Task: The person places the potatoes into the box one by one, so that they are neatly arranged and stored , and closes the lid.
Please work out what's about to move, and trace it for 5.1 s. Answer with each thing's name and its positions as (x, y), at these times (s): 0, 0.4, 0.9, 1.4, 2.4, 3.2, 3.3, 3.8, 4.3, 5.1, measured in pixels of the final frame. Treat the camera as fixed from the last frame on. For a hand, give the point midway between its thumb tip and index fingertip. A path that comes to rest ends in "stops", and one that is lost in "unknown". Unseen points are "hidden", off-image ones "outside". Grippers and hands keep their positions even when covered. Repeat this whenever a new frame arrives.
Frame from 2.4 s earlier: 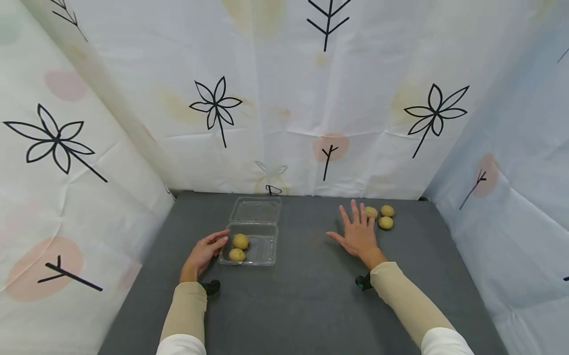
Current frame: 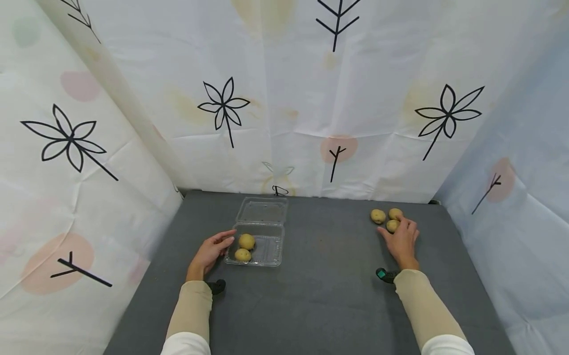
small yellow potato: (393, 226) (394, 226) (395, 226) (395, 226) (396, 220) (384, 212) (382, 211) (377, 210) (368, 211) (348, 216)
right hand: (390, 223) (394, 225) (398, 226) (399, 225) (398, 218) (383, 210) (382, 209) (376, 209) (366, 209) (345, 215)

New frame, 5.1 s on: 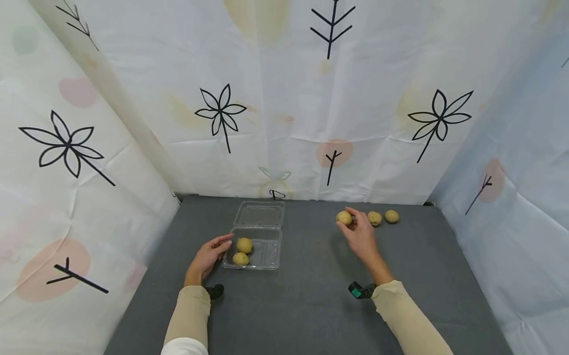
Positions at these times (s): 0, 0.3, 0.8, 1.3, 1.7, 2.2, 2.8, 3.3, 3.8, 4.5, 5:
small yellow potato: (344, 218) (339, 219) (326, 221) (317, 224) (308, 229) (294, 233) (279, 233) (272, 237) (263, 237) stops
right hand: (341, 217) (335, 218) (324, 220) (313, 223) (304, 229) (290, 233) (274, 233) (267, 238) (258, 238) stops

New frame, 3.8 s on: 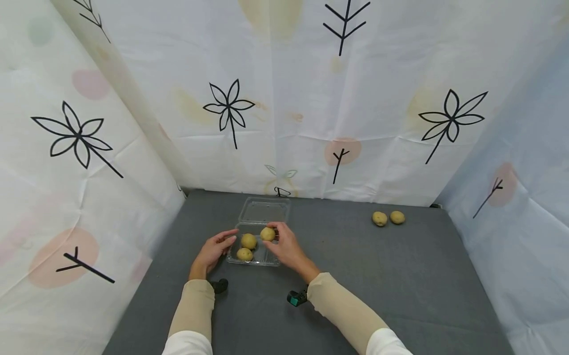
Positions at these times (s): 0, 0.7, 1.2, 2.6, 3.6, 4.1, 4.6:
right hand: (263, 235) (257, 236) (260, 235) (258, 239) (265, 232) (271, 230) (276, 232)

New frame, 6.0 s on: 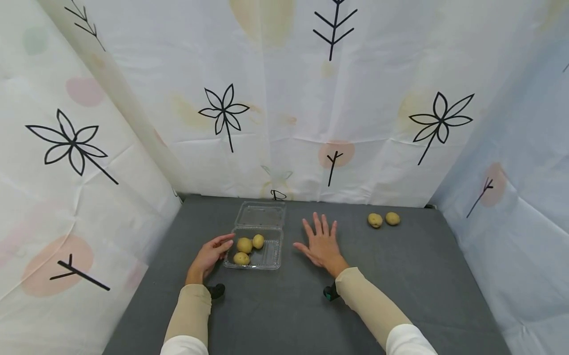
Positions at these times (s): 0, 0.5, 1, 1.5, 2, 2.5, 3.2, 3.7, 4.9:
right hand: (298, 233) (306, 234) (315, 235) (323, 231) (333, 228) (342, 222) (355, 213) (368, 212) (374, 213)

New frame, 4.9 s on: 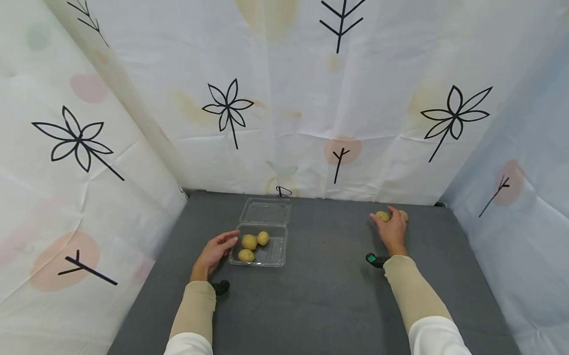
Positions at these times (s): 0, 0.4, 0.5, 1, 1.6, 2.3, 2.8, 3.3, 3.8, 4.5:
small yellow potato: (382, 217) (382, 217) (382, 217) (382, 218) (383, 216) (380, 218) (374, 219) (364, 221) (355, 219) (343, 220)
right hand: (382, 211) (381, 213) (382, 214) (383, 216) (385, 215) (381, 217) (374, 217) (363, 219) (353, 218) (342, 219)

